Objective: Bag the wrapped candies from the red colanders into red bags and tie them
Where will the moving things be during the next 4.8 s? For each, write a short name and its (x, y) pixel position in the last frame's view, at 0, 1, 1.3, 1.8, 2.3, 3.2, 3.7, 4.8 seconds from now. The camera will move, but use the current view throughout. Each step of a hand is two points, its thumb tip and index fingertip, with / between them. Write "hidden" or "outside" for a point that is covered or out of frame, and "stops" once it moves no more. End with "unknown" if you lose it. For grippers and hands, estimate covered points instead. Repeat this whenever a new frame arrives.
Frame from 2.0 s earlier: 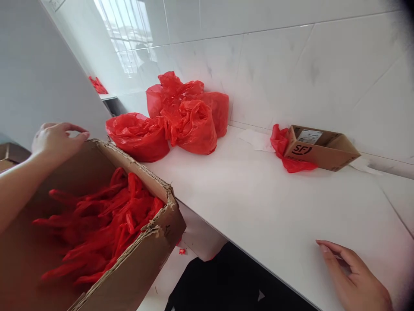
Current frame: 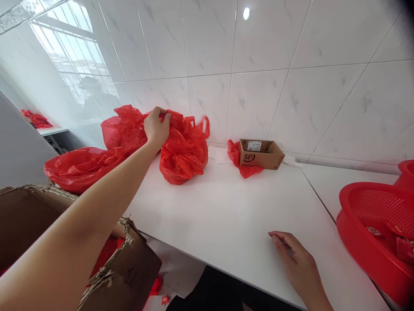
red plastic bag: (191, 128) (230, 170) (252, 197) (241, 208) (257, 218) (262, 228) (297, 217) (259, 235)
left hand: (167, 114)/(167, 114) (232, 187)/(229, 179) (251, 195)/(252, 204) (228, 195)/(217, 204) (237, 205)/(231, 218) (239, 209)/(236, 212) (246, 215)/(266, 199) (242, 231)/(256, 212)
right hand: (275, 237)/(270, 237) (276, 237)/(270, 237) (277, 233)/(274, 224) (338, 242)/(329, 238) (291, 244)/(282, 229) (319, 262)/(314, 268) (279, 229)/(262, 217) (285, 247)/(274, 220)

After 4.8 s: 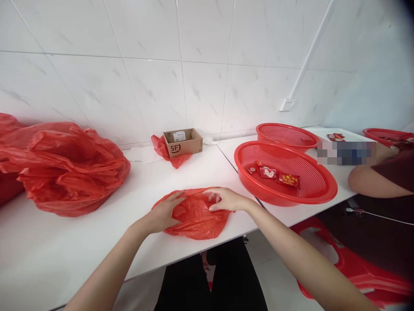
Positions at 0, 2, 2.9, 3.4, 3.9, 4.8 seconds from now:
red plastic bag: (194, 213) (210, 209) (204, 207) (208, 205) stops
small red candy with white emblem: (259, 164) hidden (216, 195) (212, 204) stops
red candy packet with white heart: (268, 173) (268, 173) (268, 173) (268, 173) (265, 166) (220, 178)
left hand: (179, 219)/(188, 196) (190, 193)/(193, 186) (189, 189)/(191, 184) stops

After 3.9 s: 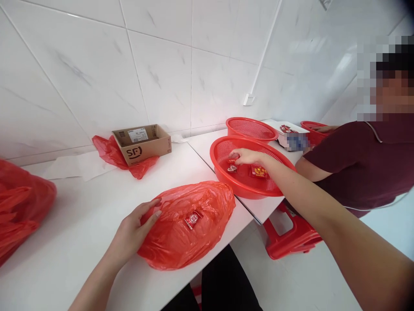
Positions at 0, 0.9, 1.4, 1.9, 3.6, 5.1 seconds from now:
red candy packet with white heart: (239, 162) (200, 186) (196, 205) stops
small red and white candy: (232, 168) (232, 168) (232, 168) (231, 166) (186, 210) (186, 210)
red and yellow candy packet: (259, 171) (259, 171) (259, 171) (259, 171) hidden (173, 229)
left hand: (161, 211)/(162, 201) (161, 211)/(162, 201) (161, 211)/(162, 199) (161, 211)/(161, 199) (162, 212)/(161, 199) (155, 209)/(153, 190)
right hand: (235, 163)/(228, 158) (203, 187)/(186, 176) (219, 160)/(211, 156) (227, 168)/(226, 167) unknown

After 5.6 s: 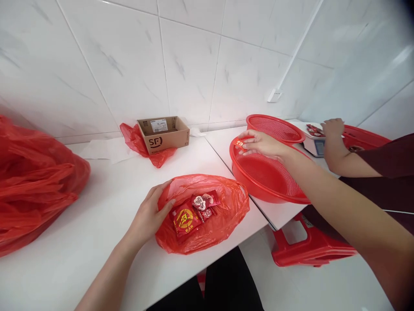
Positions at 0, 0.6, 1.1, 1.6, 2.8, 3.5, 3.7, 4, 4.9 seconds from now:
red plastic bag: (202, 213) (199, 213) (203, 220) (203, 226) outside (153, 286) (164, 255) (190, 255) (205, 270)
left hand: (174, 198)/(172, 181) (173, 200)/(173, 183) (161, 241)/(153, 252) (114, 151)/(116, 170) unknown
right hand: (240, 148)/(239, 141) (241, 204)/(226, 200) (252, 215)/(245, 197) (267, 151)/(258, 137) unknown

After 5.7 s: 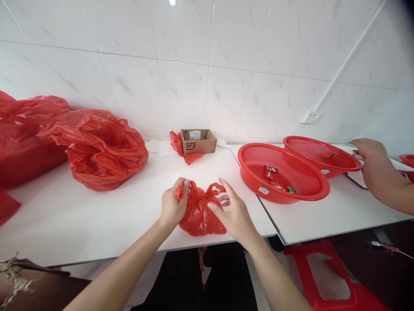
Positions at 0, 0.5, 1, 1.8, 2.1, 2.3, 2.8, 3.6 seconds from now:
red plastic bag: (202, 213) (203, 209) (205, 214) (209, 215) (207, 219) (207, 219) (208, 221) (205, 214)
left hand: (188, 183)/(188, 194) (181, 193)/(182, 202) (195, 194)/(194, 200) (201, 198)/(204, 191) (200, 200)/(202, 192) (200, 203)/(203, 197) (200, 207)/(206, 199) (172, 203)/(173, 193)
right hand: (213, 204)/(219, 179) (228, 199)/(229, 178) (224, 204)/(222, 182) (211, 202)/(216, 182) (209, 204)/(214, 188) (209, 204)/(211, 191) (208, 205)/(210, 192) (247, 197)/(243, 193)

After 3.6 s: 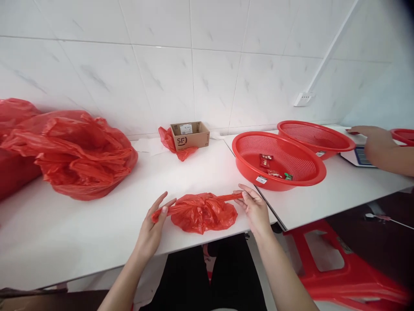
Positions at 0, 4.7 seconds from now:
red plastic bag: (202, 213) (230, 192)
left hand: (166, 206)/(168, 195) (97, 117)/(102, 114)
right hand: (244, 190)/(240, 186) (240, 193)/(233, 193)

